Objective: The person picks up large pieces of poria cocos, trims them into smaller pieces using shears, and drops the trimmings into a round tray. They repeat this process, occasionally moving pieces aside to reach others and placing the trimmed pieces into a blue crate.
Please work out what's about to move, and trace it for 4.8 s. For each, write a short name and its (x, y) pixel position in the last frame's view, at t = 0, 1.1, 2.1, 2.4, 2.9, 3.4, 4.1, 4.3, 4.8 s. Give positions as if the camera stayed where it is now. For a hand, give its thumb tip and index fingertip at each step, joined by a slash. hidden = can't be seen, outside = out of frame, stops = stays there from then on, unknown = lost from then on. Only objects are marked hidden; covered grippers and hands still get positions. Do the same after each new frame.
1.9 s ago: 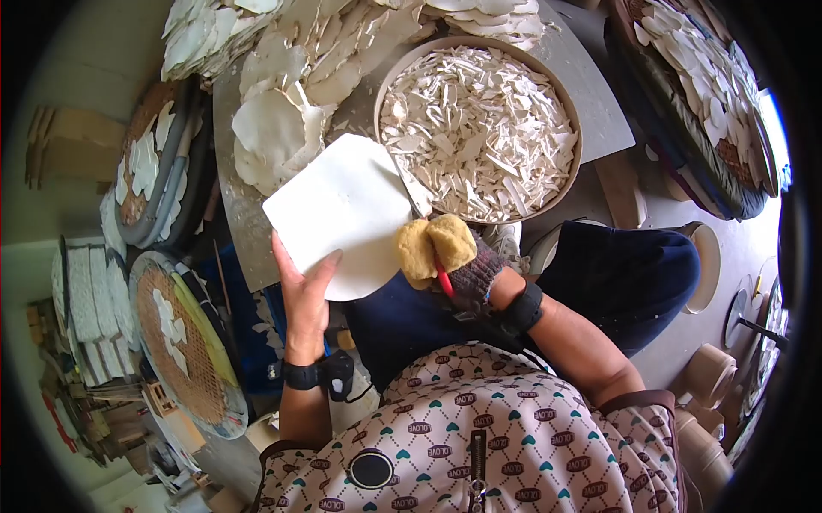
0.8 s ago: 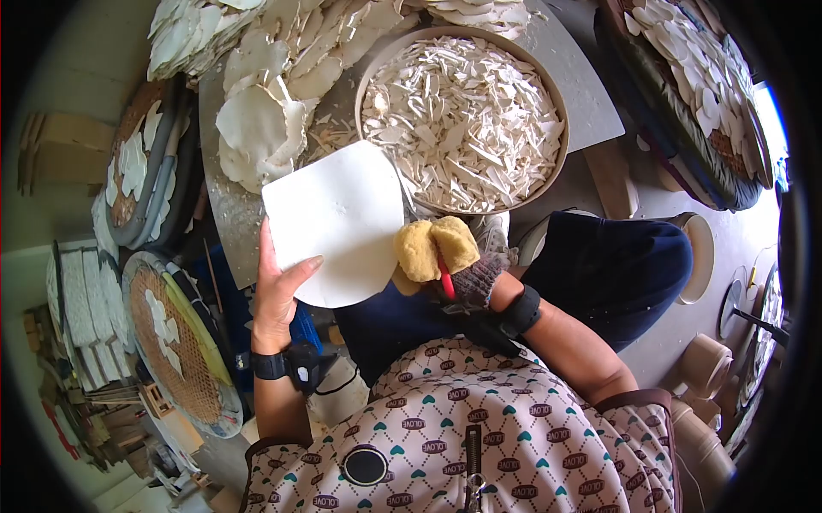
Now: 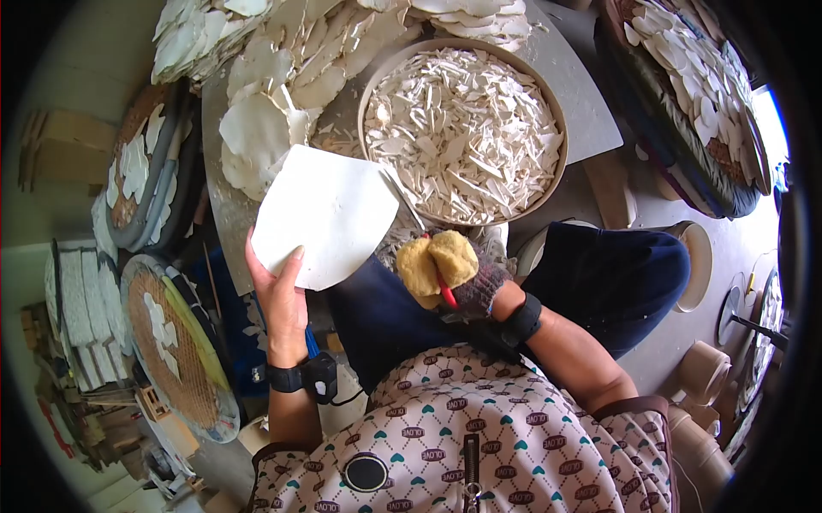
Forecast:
red shears with yellow padded handles: (429, 248) (442, 239) (454, 239) (449, 242) (458, 224) (439, 257) (442, 250) (444, 253) (435, 264)
large smooth white poria slice: (324, 215) (296, 209) (317, 222) (347, 281) (361, 225) (330, 227) (355, 250) (342, 246) (301, 209)
left hand: (300, 252)/(260, 224) (236, 258)/(236, 245) (287, 256)/(269, 222) (308, 272)/(314, 238) (379, 296)/(368, 267) (282, 251)/(279, 224) (327, 265)/(286, 224) (309, 253)/(284, 210) (278, 238)/(257, 211)
right hand: (419, 281)/(413, 264) (430, 278)/(426, 260) (449, 243)/(432, 230) (445, 266)/(431, 238) (426, 276)/(415, 239) (431, 298)/(418, 264) (436, 290)/(421, 261) (438, 282)/(420, 264) (441, 278)/(420, 270)

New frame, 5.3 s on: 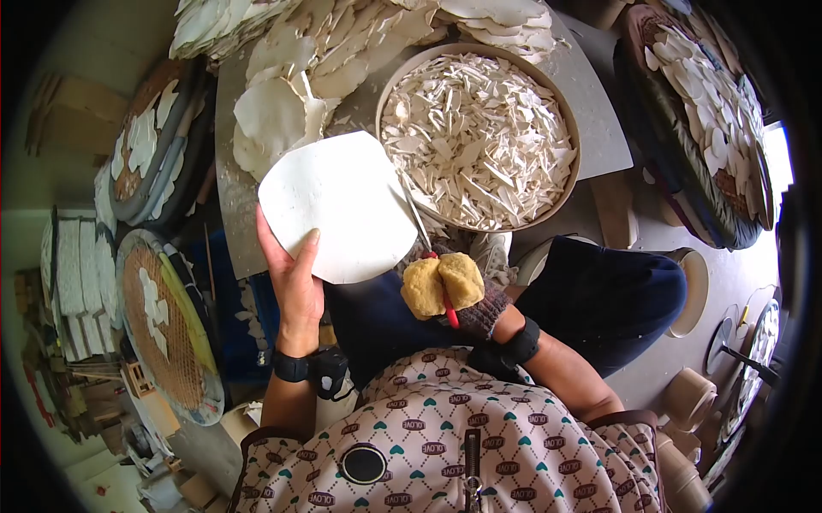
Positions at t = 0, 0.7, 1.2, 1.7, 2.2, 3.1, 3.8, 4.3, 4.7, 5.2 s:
red shears with yellow padded handles: (434, 265) (442, 260) (437, 266) (446, 277) (457, 265) (472, 225) (444, 262) (455, 284) (449, 296) (462, 307)
large smooth white poria slice: (338, 208) (334, 203) (320, 219) (330, 232) (308, 196) (377, 214) (342, 225) (344, 249) (119, 141) (131, 133)
left hand: (315, 236)/(269, 202) (306, 243)/(291, 210) (279, 236)/(283, 251) (282, 247)/(285, 258) (253, 222)/(260, 202) (354, 324)/(335, 251) (288, 253)/(277, 225) (290, 255)/(269, 214) (123, 183)/(122, 168) (395, 116)/(388, 114)
right hand: (422, 292)/(414, 275) (435, 277)/(417, 267) (453, 285)/(427, 269) (453, 292)/(434, 283) (462, 293)/(443, 268) (441, 265)/(435, 233) (438, 275)/(421, 264) (464, 284)/(449, 279) (447, 313)/(440, 300) (458, 329)/(451, 301)

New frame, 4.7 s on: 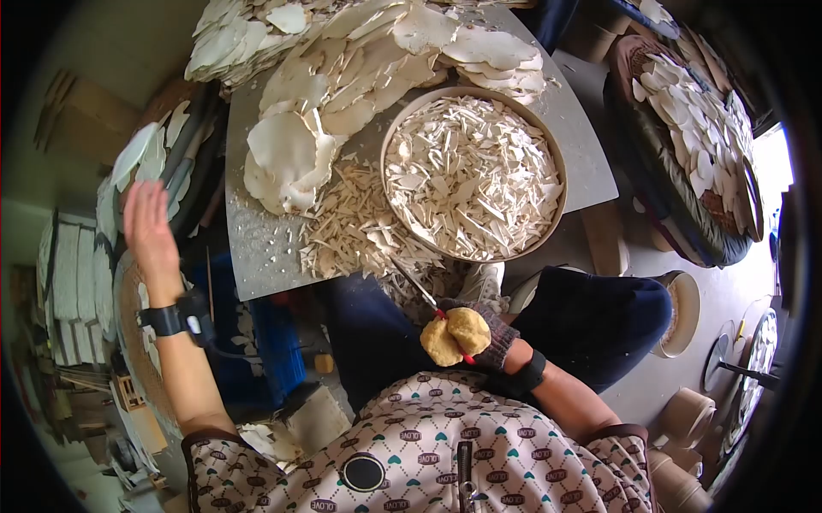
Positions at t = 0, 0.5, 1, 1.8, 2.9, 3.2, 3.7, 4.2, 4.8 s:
left hand: (144, 194)/(143, 180) (398, 155)/(392, 153) (364, 239)/(362, 218) (372, 238)/(363, 216) unknown
right hand: (443, 336)/(437, 325) (453, 349)/(447, 324) (454, 329)/(450, 314) (448, 336)/(447, 312) (446, 334)/(448, 320) (452, 328)/(446, 324) (454, 338)/(445, 324) (449, 338)/(444, 318) (449, 324)/(441, 308)

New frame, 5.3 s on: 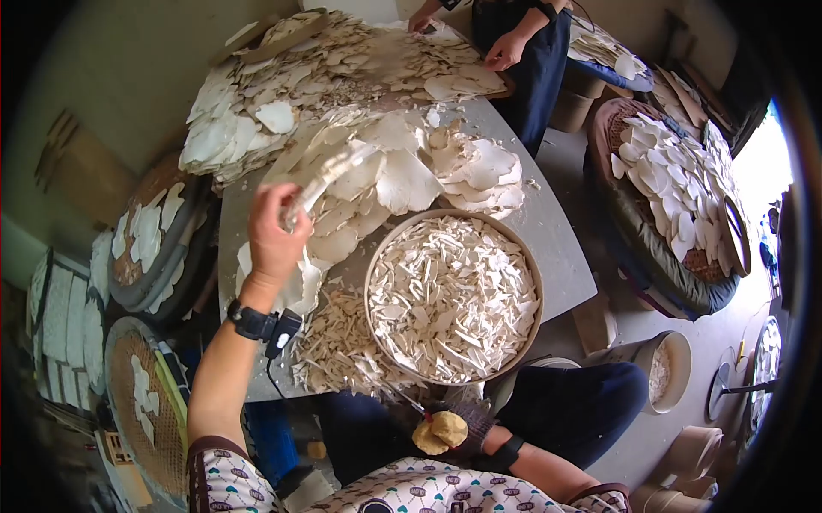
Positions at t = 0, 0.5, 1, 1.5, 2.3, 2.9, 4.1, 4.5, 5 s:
red shears with yellow padded handles: (432, 422) (431, 426) (429, 425) (424, 427) (425, 431) (424, 430) (410, 437) (417, 439) (418, 421)
large rough-edged poria slice: (326, 180) (295, 228) (303, 220) stops
small white poria piece: hidden hidden hidden hidden (324, 295) (323, 312) (323, 312) (326, 313) (326, 350)
left hand: (298, 211)/(294, 188) (247, 256)/(238, 247) (467, 163)/(458, 134) (452, 160)/(458, 142) (317, 319)/(323, 299) (307, 357)/(294, 347) (232, 427)/(231, 417) (317, 328)/(305, 312) (304, 367)/(301, 358)
right hand: (435, 428)/(426, 418) (434, 445)/(425, 424) (430, 431)/(427, 422) (422, 428)/(417, 423) (432, 454)/(422, 427) (423, 447)/(414, 428) (414, 458)/(404, 436) (414, 451)/(412, 432) (419, 434)/(411, 419)

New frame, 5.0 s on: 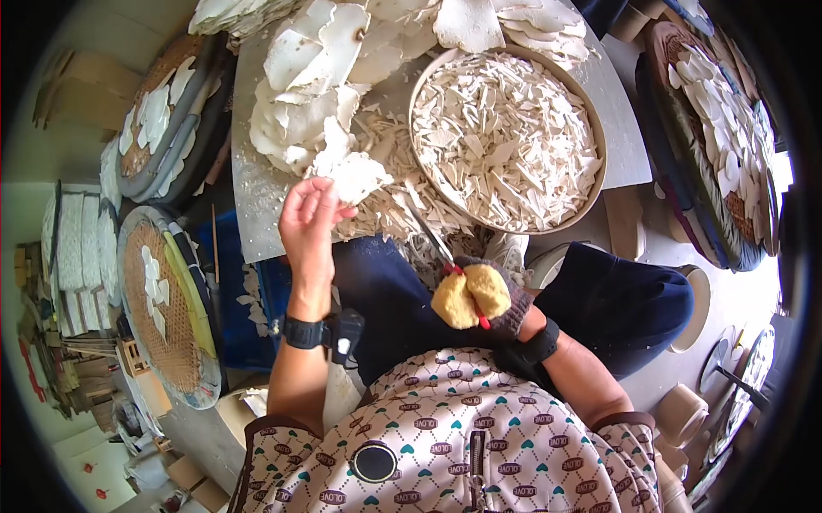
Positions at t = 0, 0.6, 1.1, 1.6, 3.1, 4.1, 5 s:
red shears with yellow padded handles: (460, 278) (433, 263) (439, 268) (439, 270) (441, 263) (436, 259) (438, 269)
small white poria piece: (357, 177) (380, 208) (390, 214) stops
left hand: (329, 190)/(326, 181) (379, 219)/(366, 196) (388, 217)/(380, 192) (386, 221)/(377, 203) (390, 214)/(379, 192) (389, 217)/(381, 195) (381, 215)/(376, 205)
right hand: (460, 295)/(451, 277) (434, 277)/(421, 261) (427, 298)/(423, 278) (435, 288)/(424, 274) (439, 273)/(425, 276) (427, 285)/(422, 269) (432, 284)/(424, 278)

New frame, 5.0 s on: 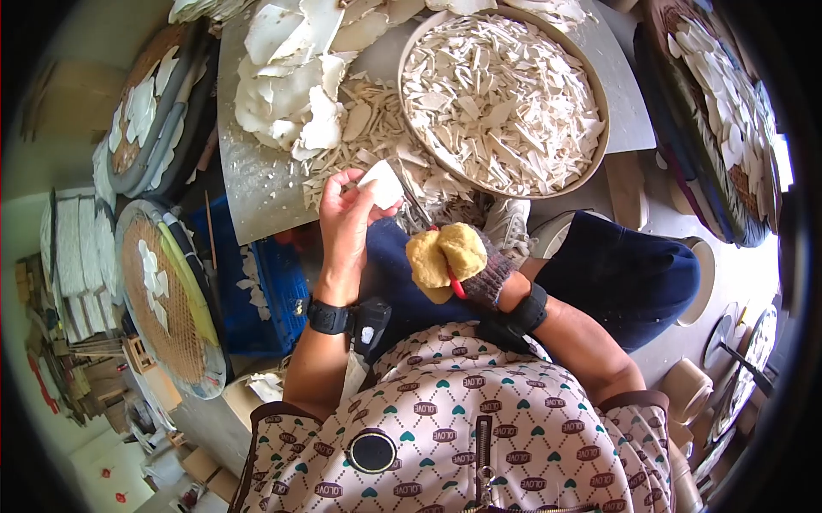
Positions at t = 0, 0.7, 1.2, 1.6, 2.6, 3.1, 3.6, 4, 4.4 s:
red shears with yellow padded handles: (437, 239) (421, 272) (441, 284) (442, 280) (448, 277) (457, 270) (457, 283) (452, 262) (423, 231)
small white poria piece: (381, 185) (223, 294) hidden hidden hidden hidden hidden hidden hidden
small jagged poria fragment with brown bark: (322, 122) (322, 122) (330, 100) (317, 135) (303, 144) (216, 327) hidden hidden hidden
small oblong poria fragment: hidden hidden hidden hidden hidden (305, 145) (305, 145) (300, 145) (375, 177)
left hand: (372, 183)/(367, 173) (208, 245)/(199, 230) (344, 113)/(341, 113) (295, 132)/(308, 129) (320, 169)/(318, 160) (228, 352)/(219, 349) (272, 182)/(261, 167) (295, 153)/(292, 149) (364, 183)/(359, 165)
right hand: (430, 254)/(422, 249) (427, 308)/(413, 280) (441, 308)/(428, 285) (442, 311)/(428, 287) (450, 310)/(440, 285) (460, 301)/(447, 268) (460, 310)/(451, 285) (447, 290)/(440, 262) (416, 266)/(408, 248)

